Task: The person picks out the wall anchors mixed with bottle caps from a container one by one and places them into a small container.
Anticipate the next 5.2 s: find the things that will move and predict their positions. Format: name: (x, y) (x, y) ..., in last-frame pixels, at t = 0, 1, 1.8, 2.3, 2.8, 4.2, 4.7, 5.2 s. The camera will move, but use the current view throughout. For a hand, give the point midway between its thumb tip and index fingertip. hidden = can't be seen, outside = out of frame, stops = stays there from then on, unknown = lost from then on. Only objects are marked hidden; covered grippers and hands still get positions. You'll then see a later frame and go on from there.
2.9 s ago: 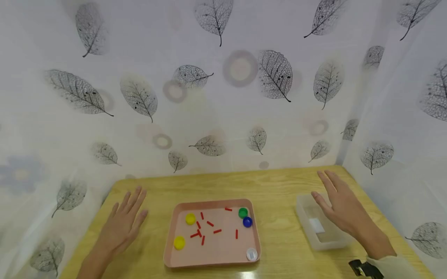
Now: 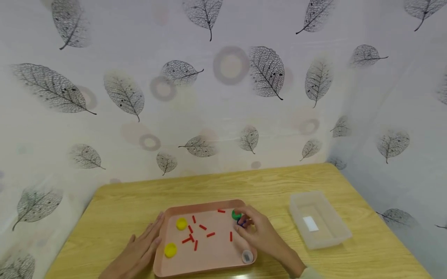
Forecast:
red wall anchor: (231, 236) (231, 236) (233, 232) (235, 229) (244, 225) (310, 212) (311, 214) (312, 236)
right hand: (233, 221) (229, 235) (232, 236) (235, 231) (244, 228) (313, 216) stops

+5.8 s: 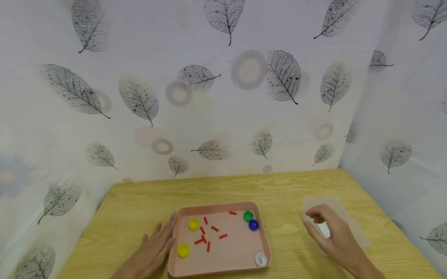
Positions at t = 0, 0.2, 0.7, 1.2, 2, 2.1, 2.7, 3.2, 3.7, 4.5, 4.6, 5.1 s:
red wall anchor: (223, 236) (223, 236) (223, 236) (223, 236) (223, 236) (223, 236) (223, 236) (222, 238) (223, 241) (233, 236) (234, 235) (244, 227)
right hand: (305, 221) (294, 220) (269, 222) (248, 228) (226, 236) (224, 237) (223, 237) (223, 239) (225, 243) (236, 238) (238, 238) (248, 231)

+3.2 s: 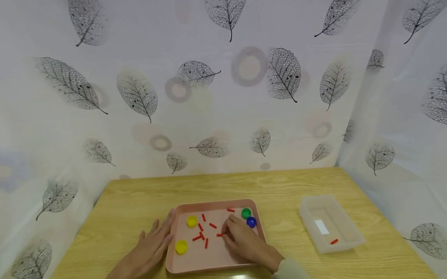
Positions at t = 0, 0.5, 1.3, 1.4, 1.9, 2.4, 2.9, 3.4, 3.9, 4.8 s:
red wall anchor: (221, 235) (221, 239) (232, 233) (234, 232) (245, 224) (259, 214) (291, 199) (315, 195) (322, 193) hidden
right hand: (221, 236) (223, 240) (235, 235) (237, 235) (247, 228) (259, 219) (293, 204) (316, 199) (324, 197) (321, 200)

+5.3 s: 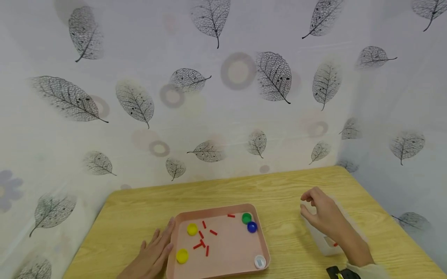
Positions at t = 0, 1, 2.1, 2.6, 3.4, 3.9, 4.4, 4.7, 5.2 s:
right hand: (301, 204) (271, 216) (240, 234) (223, 242) (206, 250) (204, 251) stops

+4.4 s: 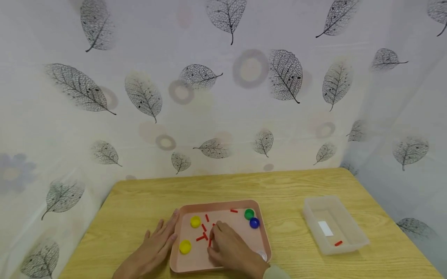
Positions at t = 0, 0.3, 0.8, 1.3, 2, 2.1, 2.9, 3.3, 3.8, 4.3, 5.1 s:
red wall anchor: (210, 243) (210, 242) (211, 243) (213, 242) (219, 237) (221, 236) (240, 223) (254, 217) (272, 204) (295, 195) (327, 190)
right hand: (207, 247) (208, 248) (208, 249) (210, 246) (218, 240) (220, 239) (240, 226) (254, 221) (272, 207) (296, 197) (327, 193)

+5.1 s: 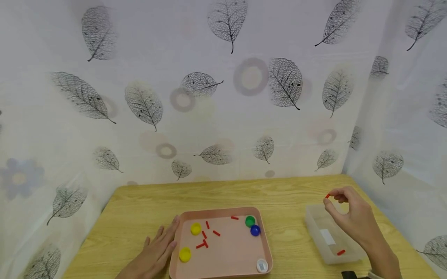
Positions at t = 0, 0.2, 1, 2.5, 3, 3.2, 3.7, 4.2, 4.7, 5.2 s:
red wall anchor: (328, 196) (331, 197) (329, 216) stops
right hand: (328, 200) (332, 200) (336, 199) (277, 214) (265, 222) (257, 226) (240, 232) (225, 243) (216, 252) (213, 254)

